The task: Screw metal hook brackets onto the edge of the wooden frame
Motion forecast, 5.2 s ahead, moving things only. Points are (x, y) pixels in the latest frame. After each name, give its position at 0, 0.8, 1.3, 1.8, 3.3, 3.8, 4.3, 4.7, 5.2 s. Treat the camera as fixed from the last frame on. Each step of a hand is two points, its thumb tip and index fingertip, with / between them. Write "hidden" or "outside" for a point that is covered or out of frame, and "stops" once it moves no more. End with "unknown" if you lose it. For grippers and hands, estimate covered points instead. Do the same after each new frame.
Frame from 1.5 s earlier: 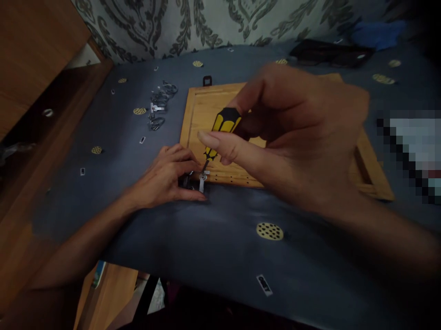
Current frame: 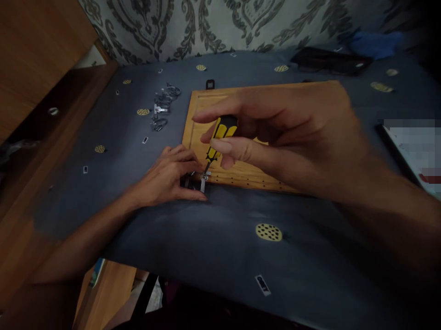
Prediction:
yellow and black screwdriver: (219, 138) (240, 123) (226, 134) (224, 136) (217, 146) (219, 143) (233, 127) (223, 136) (218, 142)
right hand: (204, 143)/(191, 126) (205, 129)/(239, 114) (199, 134)/(234, 136) (200, 139)/(231, 139) (204, 155)/(203, 147) (192, 151)/(232, 147) (202, 129)/(257, 134) (201, 137)/(242, 141) (192, 151)/(219, 145)

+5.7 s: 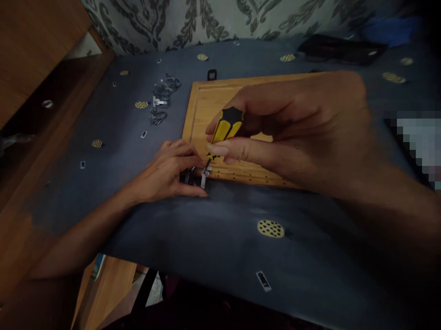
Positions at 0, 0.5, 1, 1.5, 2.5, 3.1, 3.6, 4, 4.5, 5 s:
yellow and black screwdriver: (222, 133) (218, 135) (221, 134) (230, 124) (223, 127) (228, 123) (223, 131) (221, 147) (221, 136) (221, 135)
right hand: (196, 150)/(227, 150) (187, 151)/(227, 151) (192, 148)/(232, 152) (207, 127)/(245, 140) (197, 140)/(232, 145) (197, 135)/(229, 146) (193, 149)/(228, 157) (191, 168)/(214, 162) (193, 152)/(234, 149) (191, 149)/(242, 145)

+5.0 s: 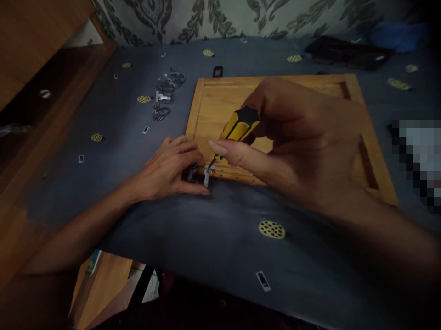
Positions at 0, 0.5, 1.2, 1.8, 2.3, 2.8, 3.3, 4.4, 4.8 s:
yellow and black screwdriver: (232, 132) (237, 130) (237, 126) (233, 128) (233, 127) (245, 117) (237, 125) (232, 135) (230, 138)
right hand: (200, 146)/(253, 144) (204, 141)/(252, 140) (205, 138)/(256, 141) (205, 150)/(235, 142) (206, 147)/(236, 141) (211, 132)/(259, 140) (211, 134)/(246, 143) (205, 144)/(230, 147) (202, 143)/(234, 149)

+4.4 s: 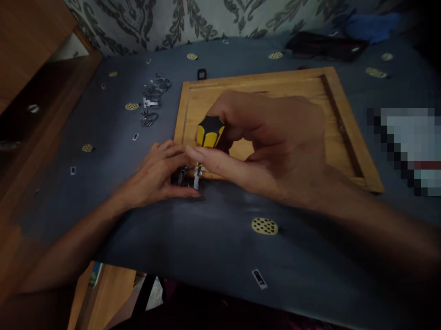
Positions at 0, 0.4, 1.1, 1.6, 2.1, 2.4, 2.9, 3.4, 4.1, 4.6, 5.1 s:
yellow and black screwdriver: (207, 138) (205, 141) (208, 138) (229, 105) (216, 124) (209, 129) (209, 130) (220, 124) (217, 121) (217, 124) (209, 129)
left hand: (205, 194)/(195, 171) (206, 194)/(196, 167) (205, 193)/(196, 168) (203, 197)/(192, 172) (204, 196)/(194, 171) (204, 197)/(194, 171) (204, 203)/(196, 166) (188, 164)/(182, 160) (204, 199)/(196, 169) stops

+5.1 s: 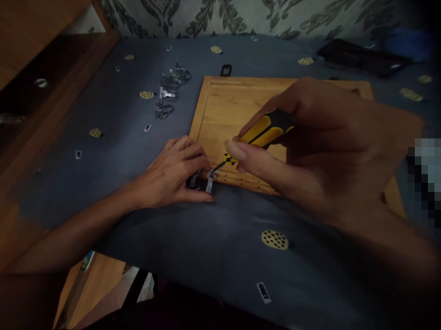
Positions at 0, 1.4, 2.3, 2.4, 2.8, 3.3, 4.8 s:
yellow and black screwdriver: (253, 136) (245, 142) (252, 132) (252, 131) (249, 134) (250, 140) (256, 133)
right hand: (210, 140)/(273, 148) (204, 157)/(266, 159) (214, 143)/(261, 152) (217, 143)/(262, 153) (213, 149)/(252, 152) (218, 161)/(231, 166) (208, 137)/(254, 160)

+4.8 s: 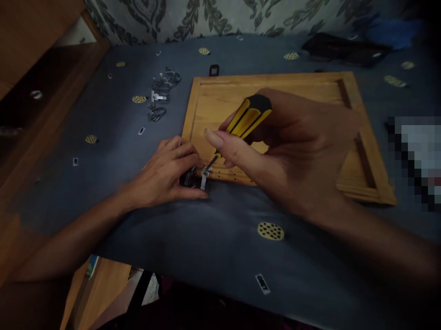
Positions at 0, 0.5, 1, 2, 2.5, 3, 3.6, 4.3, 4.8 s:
yellow and black screwdriver: (237, 126) (230, 136) (229, 134) (247, 118) (245, 120) (244, 115) (239, 140) (217, 136) (218, 135)
right hand: (193, 133)/(239, 152) (188, 143)/(231, 157) (186, 143)/(234, 156) (207, 119)/(233, 140) (206, 121)/(232, 141) (212, 111)/(228, 132) (209, 129)/(244, 144) (192, 151)/(195, 139) (181, 157)/(218, 154)

